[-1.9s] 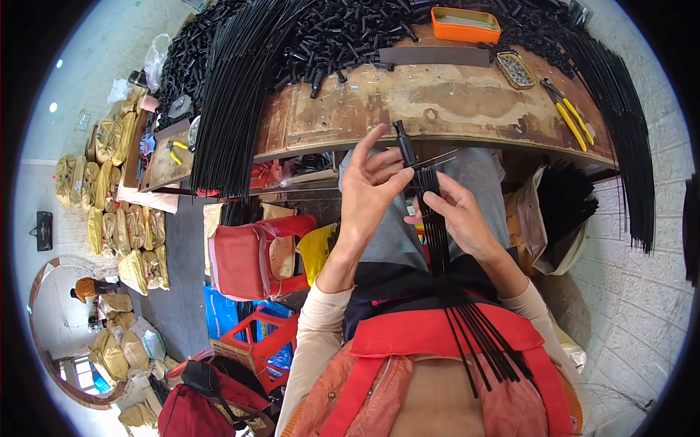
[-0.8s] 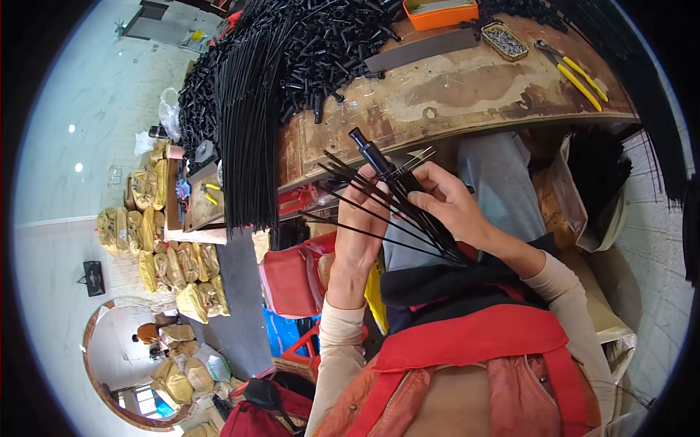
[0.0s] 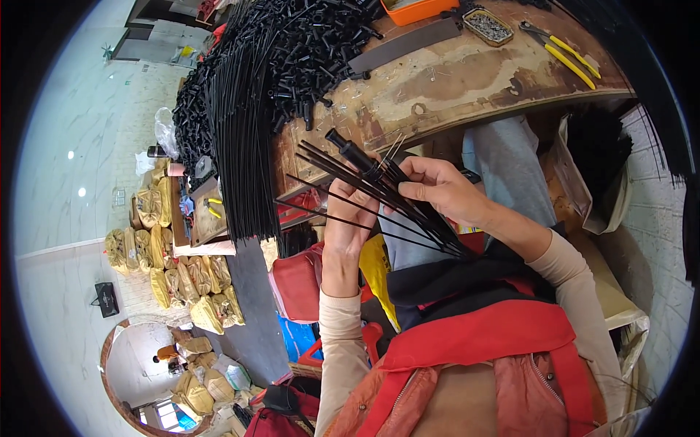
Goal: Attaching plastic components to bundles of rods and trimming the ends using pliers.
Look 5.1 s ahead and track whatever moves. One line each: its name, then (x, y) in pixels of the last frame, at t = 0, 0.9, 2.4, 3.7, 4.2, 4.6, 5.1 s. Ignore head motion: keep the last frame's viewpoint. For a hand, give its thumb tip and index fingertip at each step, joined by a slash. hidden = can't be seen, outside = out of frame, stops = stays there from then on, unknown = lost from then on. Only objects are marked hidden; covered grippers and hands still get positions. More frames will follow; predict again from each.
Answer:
bundle of black umbrella ribs with plastic runner: (394, 200) (397, 203) (390, 218) (383, 216) (390, 210) (386, 210) (398, 206)
left hand: (368, 186)/(372, 156) (369, 185)/(374, 159) (390, 202)/(377, 191) (398, 198)/(391, 189) (406, 195)/(405, 183) (404, 195)/(400, 180) (408, 189)/(412, 183)
right hand: (400, 190)/(394, 187) (403, 195)/(397, 192) (403, 208)/(398, 195) (407, 205)/(407, 196) (416, 208)/(418, 202) (412, 201)/(412, 198) (414, 194)/(389, 195)

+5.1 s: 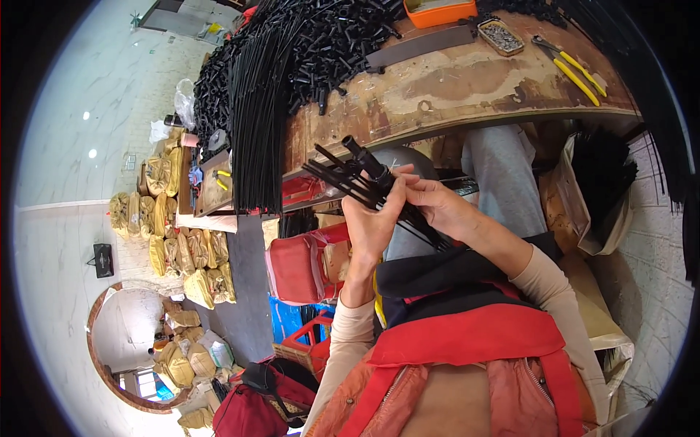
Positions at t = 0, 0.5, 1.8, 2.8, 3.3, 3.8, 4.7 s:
bundle of black umbrella ribs with plastic runner: (388, 197) (429, 171) (391, 209) (402, 204) (403, 204) (422, 215) (417, 210)
yellow-handled cutting pliers: (569, 68) (560, 64) (463, 220) (459, 204) (449, 187) (481, 239) (479, 236)
left hand: (399, 181)/(403, 177) (441, 164)/(443, 161) (412, 209)/(428, 183) (422, 200)/(433, 172) (420, 203)/(428, 168) (447, 223)/(454, 189) (437, 217)/(455, 187)
right hand: (405, 188)/(383, 187) (559, 90)/(568, 69) (494, 214)/(454, 184) (486, 204)/(450, 169) (476, 189)/(437, 161) (484, 266)/(477, 242) (489, 273)/(493, 258)

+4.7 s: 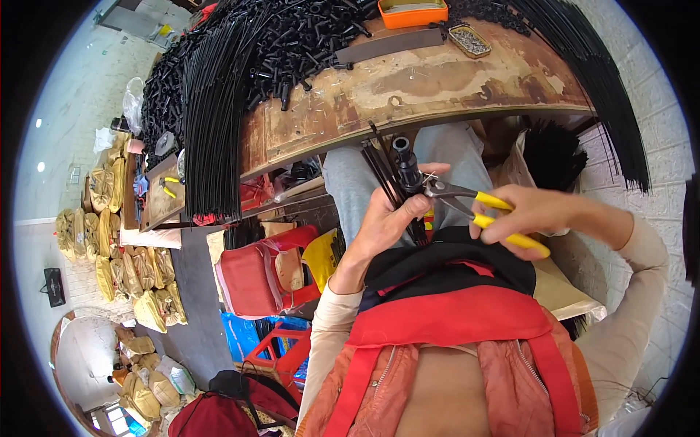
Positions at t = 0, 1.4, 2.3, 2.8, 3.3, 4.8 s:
bundle of black umbrella ribs with plastic runner: (405, 193) (384, 188) (401, 186) (407, 182) (399, 180) (396, 184)
yellow-handled cutting pliers: (481, 210) (461, 176) (472, 168) (481, 182) (474, 171) (471, 197)
left hand: (429, 198)/(440, 170) (398, 176)/(400, 178) (426, 180)/(419, 183) (430, 181)/(424, 180) (424, 179)/(417, 181) (422, 189)/(429, 166)
right hand: (487, 247)/(483, 236) (477, 180)/(445, 150) (487, 168)/(456, 132) (491, 216)/(485, 171) (484, 181)/(461, 146) (485, 222)/(470, 201)

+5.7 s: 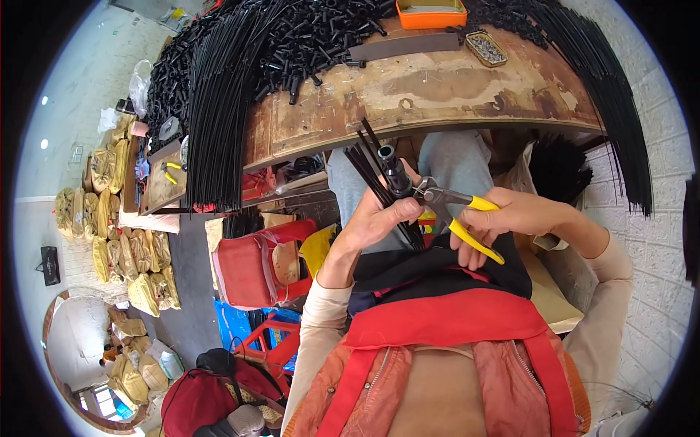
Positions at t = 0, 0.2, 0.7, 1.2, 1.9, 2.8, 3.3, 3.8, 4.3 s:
bundle of black umbrella ribs with plastic runner: (396, 194) (398, 199) (397, 208) (392, 183) (397, 159) (398, 193) (402, 177) (410, 186) (410, 182)
yellow-handled cutting pliers: (462, 213) (465, 220) (471, 214) (477, 188) (491, 40) (507, 23) (472, 115) (470, 141) (464, 139)
left hand: (413, 207)/(421, 195) (414, 215)/(421, 202) (419, 229)/(409, 208) (414, 186)/(416, 174) (405, 148)/(421, 153) (410, 180)/(423, 179) (411, 160)/(424, 152) (398, 162)/(434, 142) (400, 161)/(434, 141)
right hand: (463, 214)/(457, 244) (462, 223)/(465, 256) (472, 227)/(483, 237) (466, 212)/(479, 212) (495, 50)/(493, 45) (487, 29)/(484, 29) (450, 137)/(441, 132) (438, 166)/(431, 160) (437, 162)/(431, 160)

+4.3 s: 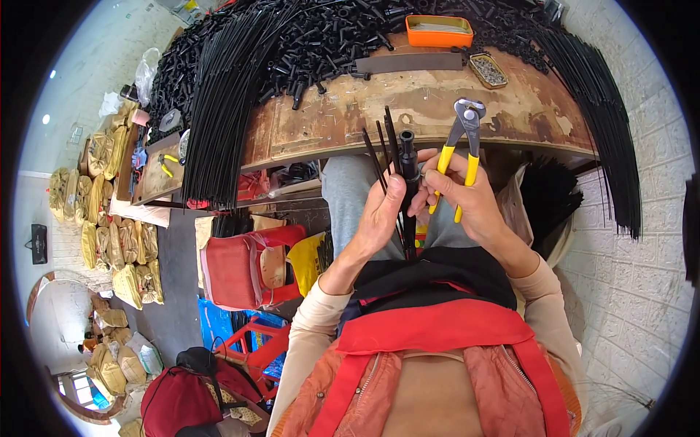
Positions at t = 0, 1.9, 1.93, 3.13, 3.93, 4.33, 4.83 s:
bundle of black umbrella ribs with plastic runner: (404, 194) (402, 201) (401, 201) (399, 198) (304, 180) (495, 184) (412, 216)
yellow-handled cutting pliers: (459, 156) (475, 213) (474, 214) (468, 207) (500, 112) stops
left hand: (396, 173)/(430, 156) (393, 181)/(428, 185) (393, 181)/(428, 185) (387, 177)/(428, 183) (194, 190)/(225, 150) (376, 185)/(405, 180) (409, 198)/(411, 172)
right hand: (431, 177)/(425, 174) (474, 220)/(467, 220) (473, 221)/(466, 221) (467, 218)/(466, 212) (433, 268)/(420, 253) (579, 202)/(597, 174) (413, 198)/(420, 174)

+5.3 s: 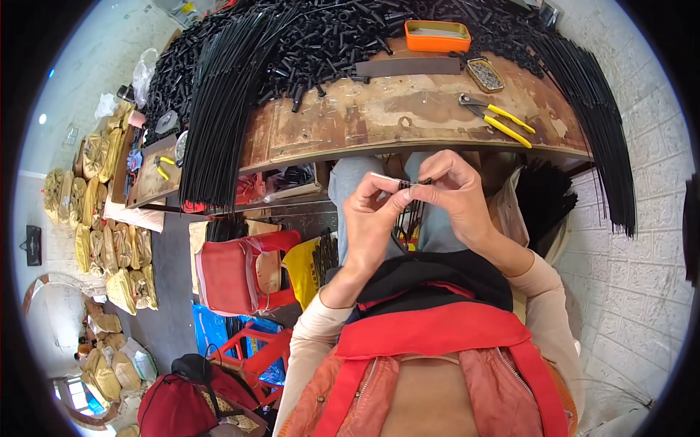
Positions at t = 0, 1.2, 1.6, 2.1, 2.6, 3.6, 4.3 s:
bundle of black umbrella ribs with plastic runner: (409, 216) (448, 179) (448, 192) (449, 217) (445, 217) (481, 211) (396, 194)
small black plastic notch cap: hidden hidden (479, 93) (486, 151) (482, 164) (511, 164) (382, 131)
left hand: (414, 201)/(404, 197) (449, 170)/(444, 162) (460, 180)/(453, 165) (473, 198)/(484, 161) (465, 191)/(471, 169) (497, 187)/(492, 177) (396, 152)/(383, 123)
right hand: (413, 199)/(429, 188) (498, 57)/(500, 48) (490, 97)/(482, 89) (502, 151)/(489, 144) (501, 165)/(491, 159) (516, 188)/(522, 168) (398, 188)/(399, 180)

